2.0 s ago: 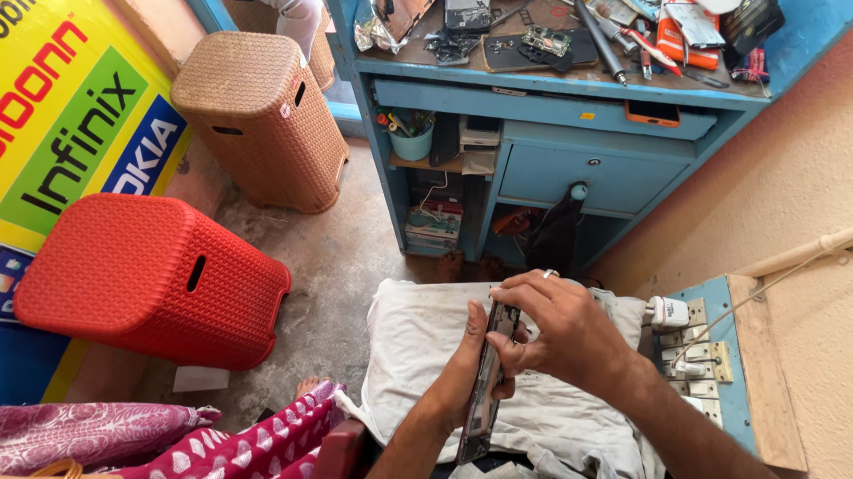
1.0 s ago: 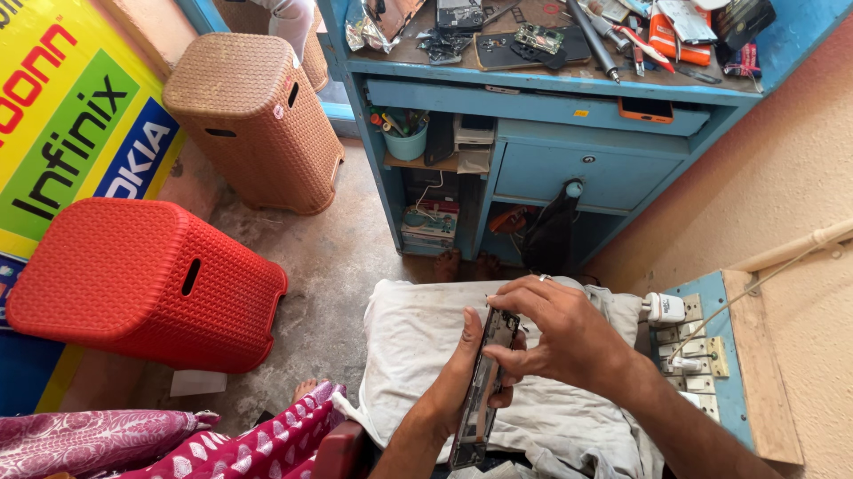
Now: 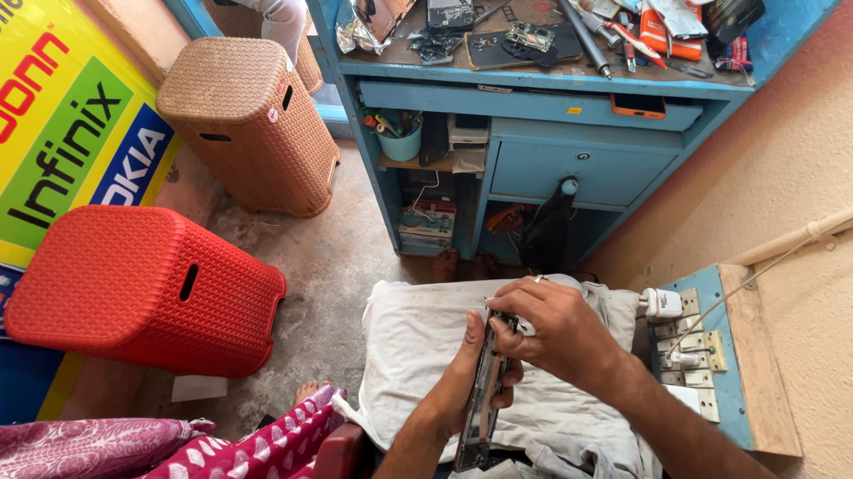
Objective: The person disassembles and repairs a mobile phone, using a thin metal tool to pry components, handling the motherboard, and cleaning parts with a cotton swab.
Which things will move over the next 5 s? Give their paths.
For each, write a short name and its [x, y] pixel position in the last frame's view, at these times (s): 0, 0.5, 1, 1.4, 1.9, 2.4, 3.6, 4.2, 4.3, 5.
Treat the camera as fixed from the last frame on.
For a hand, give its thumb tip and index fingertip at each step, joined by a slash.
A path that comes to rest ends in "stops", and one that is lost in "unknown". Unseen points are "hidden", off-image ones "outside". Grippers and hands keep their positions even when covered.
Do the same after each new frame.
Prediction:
right hand: [494, 327]/[494, 306] [494, 332]/[495, 309] [492, 341]/[497, 315] [493, 347]/[499, 316] [496, 345]/[499, 316] [496, 347]/[499, 317] [499, 344]/[501, 320] [497, 342]/[503, 325] [498, 339]/[503, 326] [495, 335]/[501, 327]

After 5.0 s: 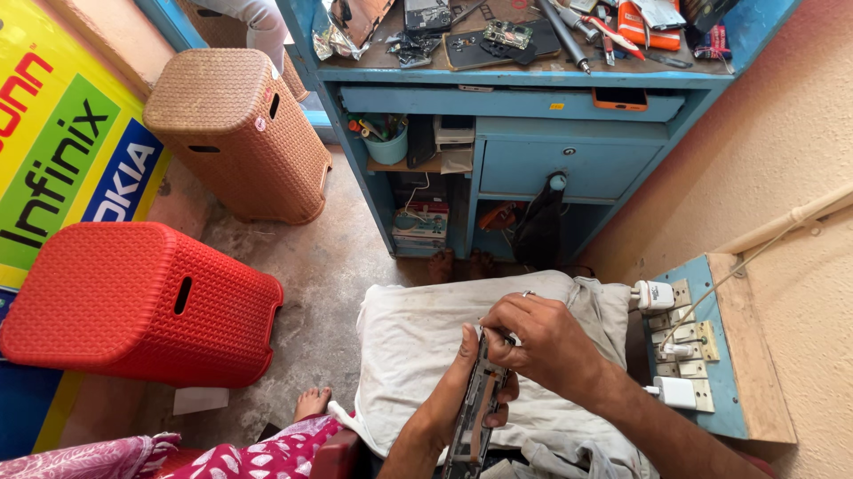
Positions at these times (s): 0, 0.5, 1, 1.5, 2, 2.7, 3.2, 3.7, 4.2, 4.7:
disassembled phone frame: [477, 406] [476, 408] [474, 407] [472, 403] [453, 390] [469, 367] [467, 369] [468, 371] [464, 371] [457, 354]
left hand: [458, 326]/[509, 365] [459, 330]/[507, 365] [459, 328]/[504, 364] [465, 326]/[508, 359] [423, 314]/[492, 301] [427, 298]/[482, 273] [424, 304]/[474, 276] [424, 302]/[478, 277] [421, 305]/[474, 275] [405, 289]/[456, 255]
right hand: [487, 335]/[493, 327] [487, 342]/[490, 332] [486, 345]/[481, 329] [485, 330]/[494, 327] [561, 306]/[559, 330] [531, 303]/[521, 298] [523, 293]/[506, 288] [524, 307]/[519, 304] [536, 292]/[535, 291] [531, 368]/[518, 363]

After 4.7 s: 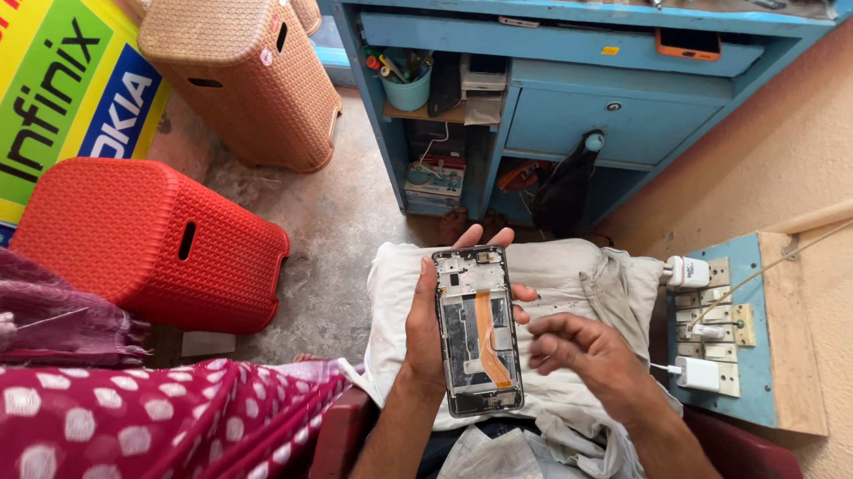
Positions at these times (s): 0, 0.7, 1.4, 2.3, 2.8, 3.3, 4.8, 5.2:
disassembled phone frame: [477, 330] [487, 329] [496, 326] [499, 333] [495, 336] [493, 336] [480, 301] [491, 298]
left hand: [423, 257]/[481, 222] [499, 322]/[498, 293] [506, 318]/[503, 291] [512, 331]/[507, 302] [505, 332]/[496, 299] [505, 331]/[495, 299] [491, 295]/[481, 267] [499, 289]/[490, 262]
right hand: [550, 345]/[535, 338] [537, 365]/[524, 363] [541, 354]/[534, 362] [538, 339]/[550, 373] [530, 328]/[530, 303] [525, 326]/[525, 311] [517, 305]/[513, 308] [526, 302]/[509, 307]

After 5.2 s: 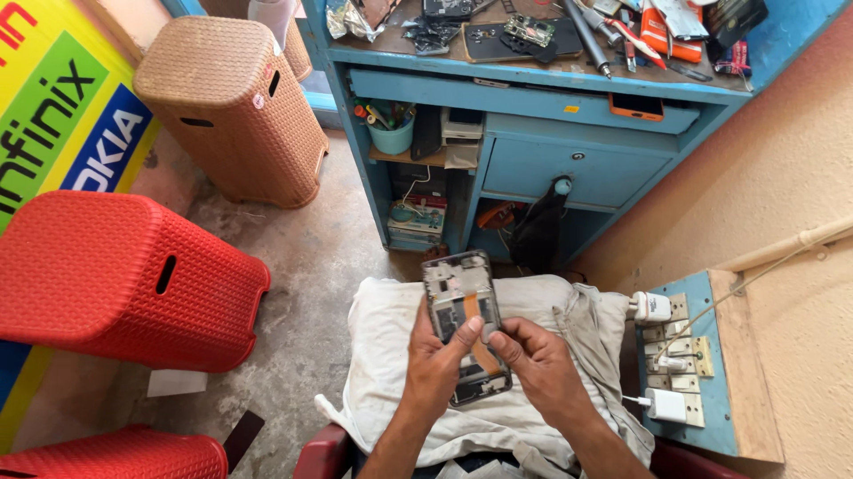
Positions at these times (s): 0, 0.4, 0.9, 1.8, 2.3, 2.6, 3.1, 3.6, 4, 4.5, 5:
disassembled phone frame: [467, 327] [498, 294] [501, 294] [497, 308] [492, 314] [490, 314] [462, 306] [431, 318] [441, 323] [436, 325] [463, 225]
left hand: [473, 318]/[465, 292] [470, 335]/[483, 333] [475, 369]/[482, 339] [462, 265]/[471, 272] [450, 255]/[459, 256] [451, 259]/[452, 252] [401, 292]/[420, 234] [342, 260]/[426, 218] [354, 254]/[443, 222] [352, 259]/[434, 224] [354, 220]/[391, 185]
right hand: [499, 331]/[484, 336] [523, 309]/[512, 306] [527, 309]/[512, 305] [524, 322]/[508, 317] [516, 330]/[507, 324] [514, 331]/[510, 328] [466, 349]/[474, 331] [508, 335]/[511, 321] [472, 312]/[474, 281] [476, 326]/[479, 300] [533, 244]/[532, 218]

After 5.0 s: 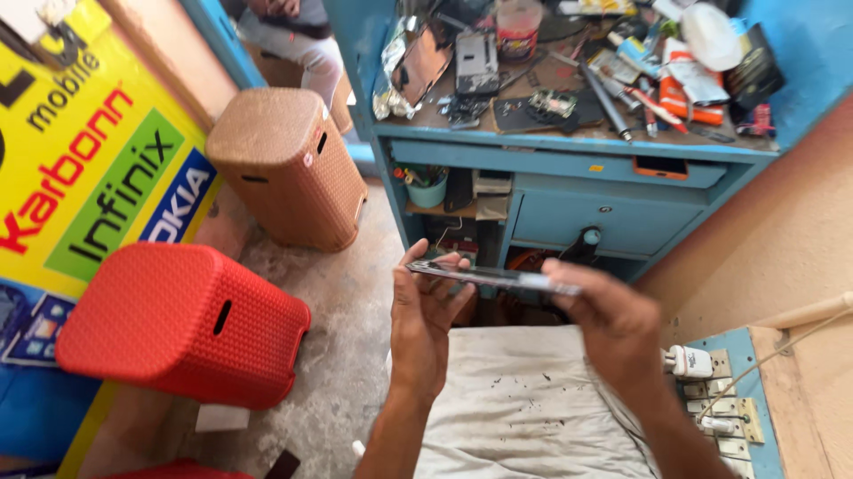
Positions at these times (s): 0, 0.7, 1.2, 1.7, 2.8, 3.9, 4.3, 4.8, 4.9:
disassembled phone frame: [490, 277] [491, 156] [499, 167] [487, 207] [488, 223] [490, 228] [483, 228] [480, 209] [475, 206]
left hand: [392, 272]/[426, 239] [363, 197]/[380, 130] [436, 230]/[385, 147] [471, 259]/[469, 211] [477, 251]/[475, 222] [481, 260]/[472, 228] [464, 274]/[465, 247] [399, 246]/[384, 219] [395, 246]/[380, 218]
right hand: [558, 296]/[556, 272] [584, 158]/[578, 133] [590, 161]/[582, 139] [543, 215]/[545, 184] [521, 227]/[532, 197] [525, 230]/[538, 201] [542, 248]/[537, 206] [574, 215]/[578, 179] [573, 213]/[575, 181]

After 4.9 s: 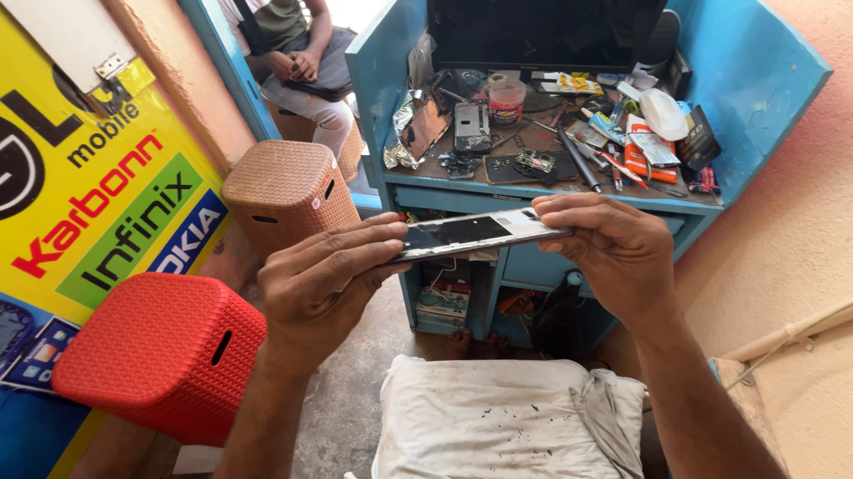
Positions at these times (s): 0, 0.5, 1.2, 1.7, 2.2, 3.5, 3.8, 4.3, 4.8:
disassembled phone frame: [469, 236] [474, 234] [475, 249] [482, 270] [490, 301] [475, 361] [476, 389] [499, 394] [503, 379]
small phone motherboard: [534, 161] [534, 161] [534, 161] [534, 161] [534, 161] [534, 161] [534, 161] [523, 159] [537, 134]
left hand: [405, 264]/[396, 240] [407, 270]/[400, 247] [408, 289]/[408, 269] [471, 320]/[470, 298] [483, 331]/[472, 321] [454, 325]/[466, 321] [461, 354]/[466, 349] [488, 358]/[490, 359] [498, 338]/[500, 341]
right hand: [546, 245]/[548, 220] [550, 248]/[553, 224] [558, 269]/[562, 246] [546, 302]/[547, 286] [546, 328]/[551, 315] [509, 414]/[509, 414] [560, 339]/[554, 340] [535, 176]/[551, 160] [561, 138]/[566, 141]

